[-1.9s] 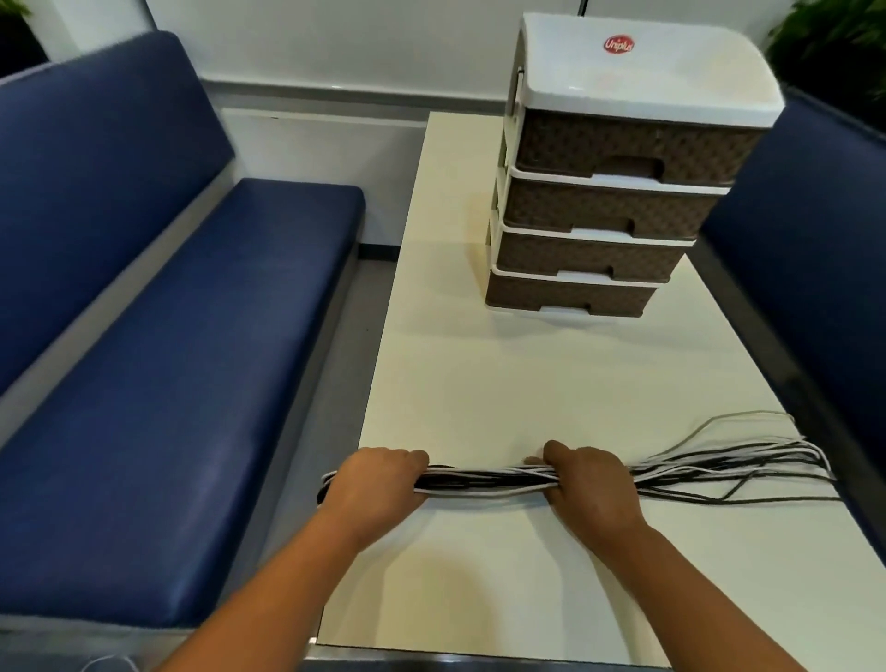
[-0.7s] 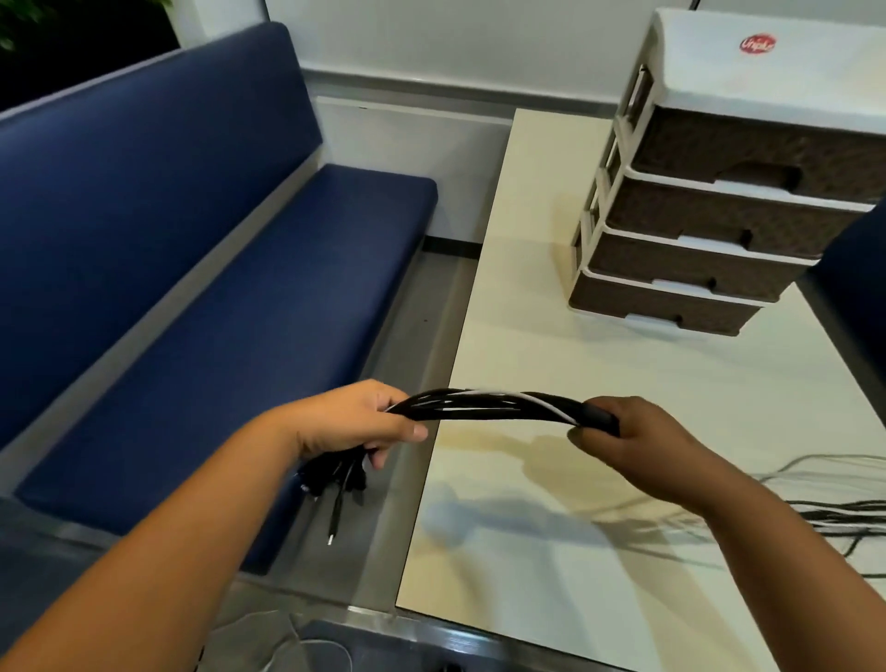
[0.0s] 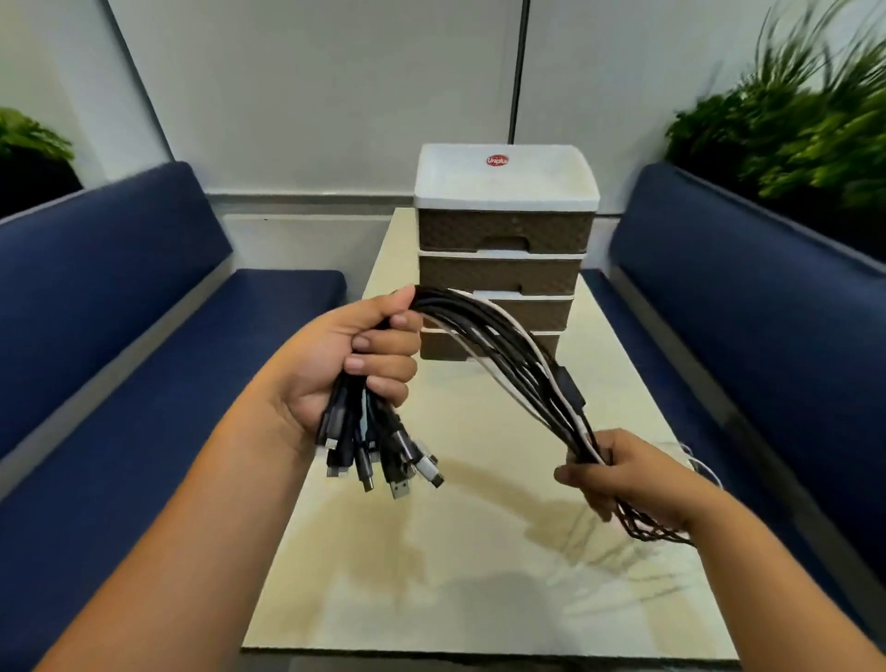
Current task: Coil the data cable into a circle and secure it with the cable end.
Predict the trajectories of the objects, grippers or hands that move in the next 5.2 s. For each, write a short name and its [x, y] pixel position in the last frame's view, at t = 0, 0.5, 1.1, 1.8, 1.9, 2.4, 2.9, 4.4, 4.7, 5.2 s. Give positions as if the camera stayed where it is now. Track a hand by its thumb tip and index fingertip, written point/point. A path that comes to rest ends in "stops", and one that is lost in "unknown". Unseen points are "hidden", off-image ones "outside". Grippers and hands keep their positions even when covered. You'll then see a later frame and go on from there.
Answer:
bundle of black and white data cables: [515, 353] [786, 385] [859, 450] outside outside outside outside outside outside [871, 527]
left hand: [413, 290]/[398, 323] [657, 262]/[657, 306] [849, 187]/[863, 249] [870, 408]/[857, 445] outside outside outside outside/[794, 379] outside [806, 370]/[838, 376]
right hand: [553, 479]/[584, 489] [848, 569]/outside outside outside outside outside outside outside outside outside/[846, 438]

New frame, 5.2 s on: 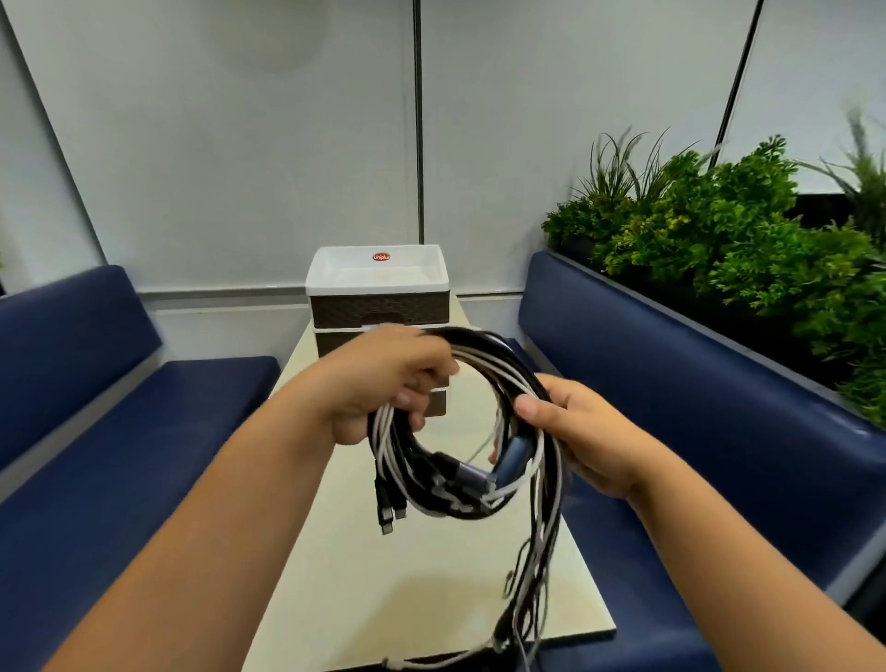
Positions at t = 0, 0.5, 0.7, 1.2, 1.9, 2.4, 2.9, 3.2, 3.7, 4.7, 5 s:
bundle of black and white data cables: [478, 450] [431, 391] [427, 389] [416, 422] [444, 495] [443, 511] [425, 541] [440, 529] [477, 518] [469, 472] [474, 491]
left hand: [453, 371]/[432, 367] [396, 295]/[371, 315] [366, 282]/[356, 322] [395, 336]/[395, 356] [469, 437]/[487, 448] [462, 463]/[503, 469] [443, 502]/[426, 503] [450, 483]/[424, 486] [473, 488]/[482, 481] [475, 393]/[468, 394] [478, 404]/[484, 402]
right hand: [499, 415]/[488, 409] [490, 474]/[488, 494] [472, 512]/[478, 522] [513, 511]/[476, 496] [444, 517]/[434, 472] [454, 486]/[441, 466] [534, 435]/[521, 438] [518, 433]/[514, 382] [501, 453]/[494, 429] [466, 361]/[460, 321] [437, 357]/[440, 368]

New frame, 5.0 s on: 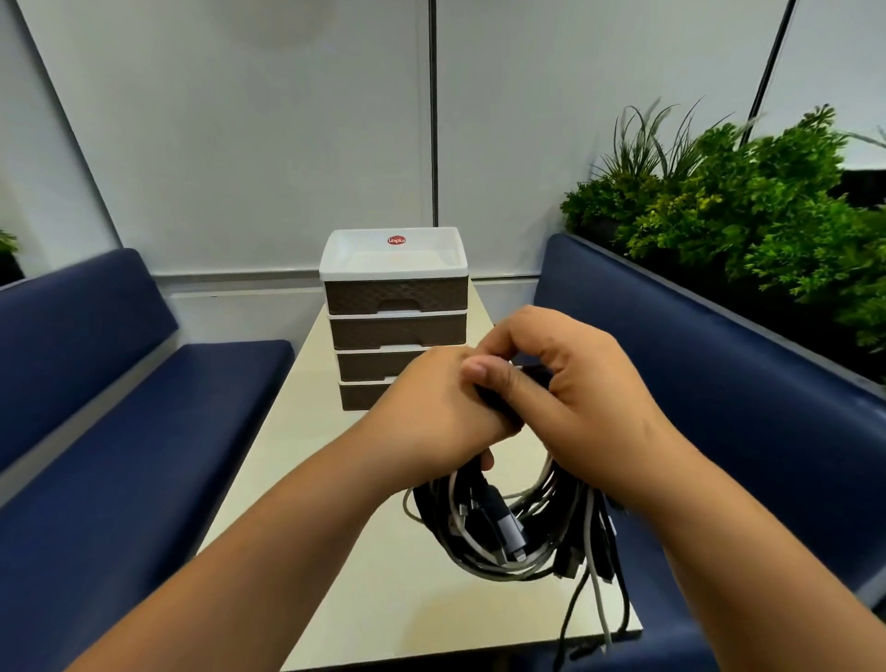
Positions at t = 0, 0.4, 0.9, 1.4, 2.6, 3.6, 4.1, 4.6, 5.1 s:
bundle of black and white data cables: [509, 502] [510, 494] [453, 403] [433, 386] [504, 448] [492, 457] [487, 443] [474, 439] [469, 394]
left hand: [511, 404]/[517, 402] [516, 416]/[513, 406] [460, 347]/[434, 354] [433, 337]/[413, 343] [526, 379]/[517, 372] [500, 408]/[497, 402] [494, 406]/[488, 392] [465, 390]/[465, 382] [434, 342]/[432, 341]
right hand: [470, 356]/[472, 367] [504, 315]/[498, 336] [535, 447]/[527, 427] [606, 417]/[600, 430] [537, 397]/[518, 349] [582, 408]/[566, 372] [490, 432]/[469, 432] [510, 405]/[491, 429] [498, 499]/[498, 540]

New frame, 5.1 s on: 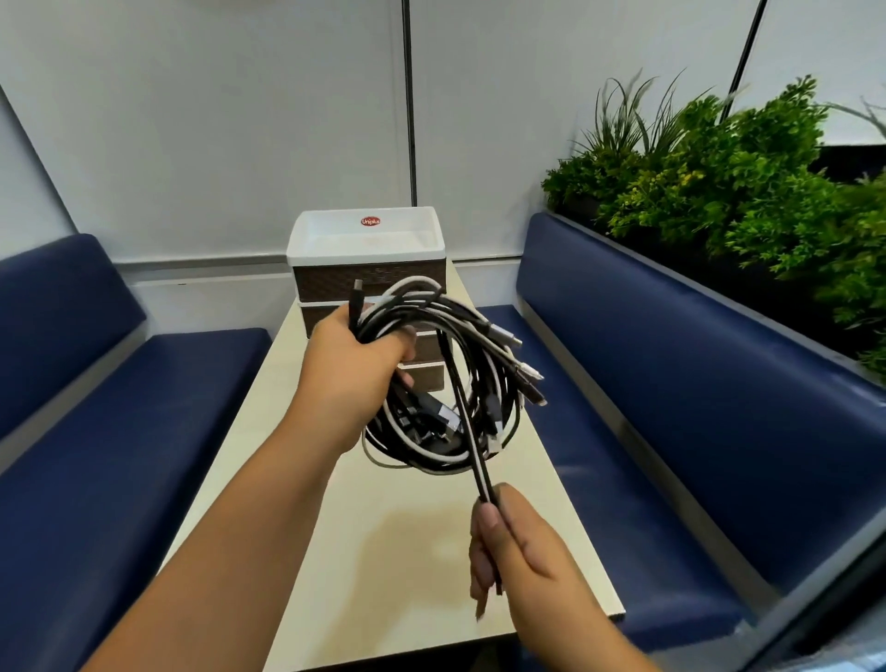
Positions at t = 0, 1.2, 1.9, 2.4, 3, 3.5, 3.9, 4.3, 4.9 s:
bundle of black and white data cables: [443, 388] [434, 425] [446, 444] [450, 455] [450, 450] [454, 457] [462, 467] [462, 452] [458, 427]
left hand: [404, 333]/[402, 331] [427, 365]/[422, 349] [482, 357]/[463, 368] [489, 359]/[448, 388] [490, 359]/[457, 385] [489, 408]/[471, 395] [489, 390]/[462, 401] [498, 382]/[471, 388] [473, 355]/[439, 371]
right hand: [475, 499]/[476, 543] [455, 374]/[460, 377] [498, 351]/[490, 347] [545, 308]/[531, 301] [498, 335]/[493, 329] [477, 339]/[487, 332] [495, 360]/[494, 362] [480, 340]/[487, 337] [543, 332]/[536, 339]

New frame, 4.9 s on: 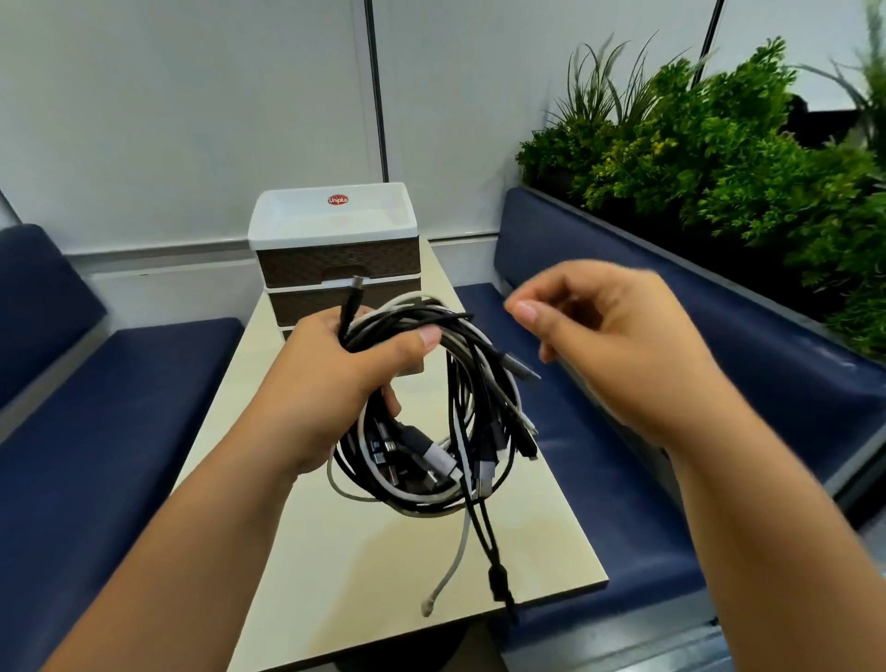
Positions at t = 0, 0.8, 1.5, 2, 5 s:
bundle of black and white data cables: [432, 413] [390, 375] [399, 411] [386, 424] [434, 442]
left hand: [445, 336]/[410, 355] [382, 299]/[365, 316] [407, 339]/[388, 341] [408, 348]/[394, 351] [416, 392]/[425, 383]
right hand: [518, 309]/[511, 316] [456, 418]/[465, 420] [457, 426]/[485, 437] [553, 319]/[552, 312] [519, 391]/[513, 392]

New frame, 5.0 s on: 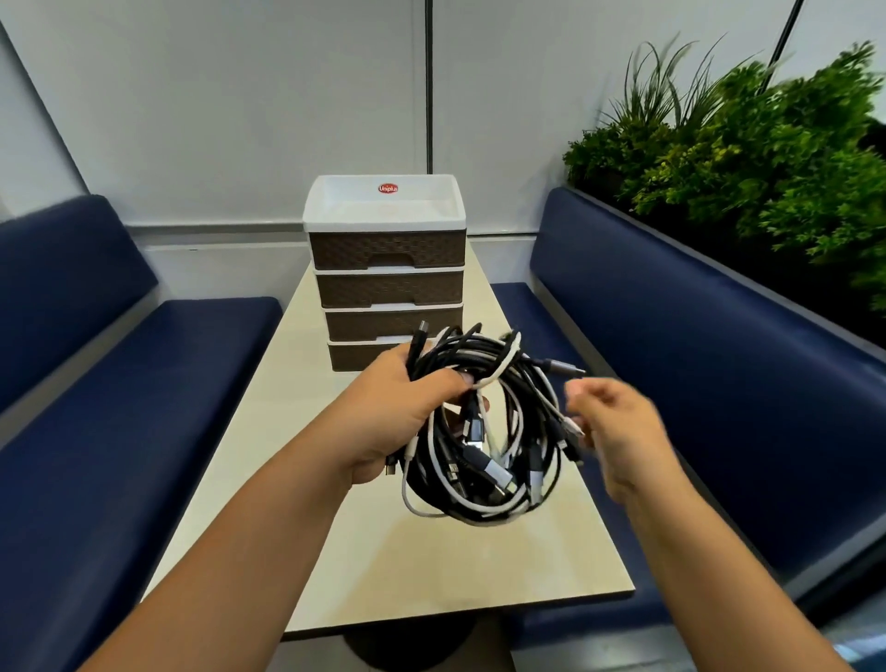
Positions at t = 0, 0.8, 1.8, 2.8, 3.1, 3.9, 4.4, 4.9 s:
bundle of black and white data cables: [482, 430] [469, 432] [490, 408] [486, 406] [477, 418] [508, 465] [528, 474] [536, 490]
left hand: [468, 379]/[476, 371] [470, 389]/[466, 384] [462, 351]/[460, 368] [475, 353]/[470, 358] [464, 362]/[454, 371] [501, 399]/[501, 392] [524, 418]/[519, 398] [547, 426]/[536, 416]
right hand: [565, 389]/[558, 390] [499, 413]/[501, 439] [514, 436]/[545, 464] [493, 420]/[521, 434] [503, 422]/[514, 440] [437, 341]/[440, 345] [463, 353]/[472, 354] [546, 380]/[531, 375]

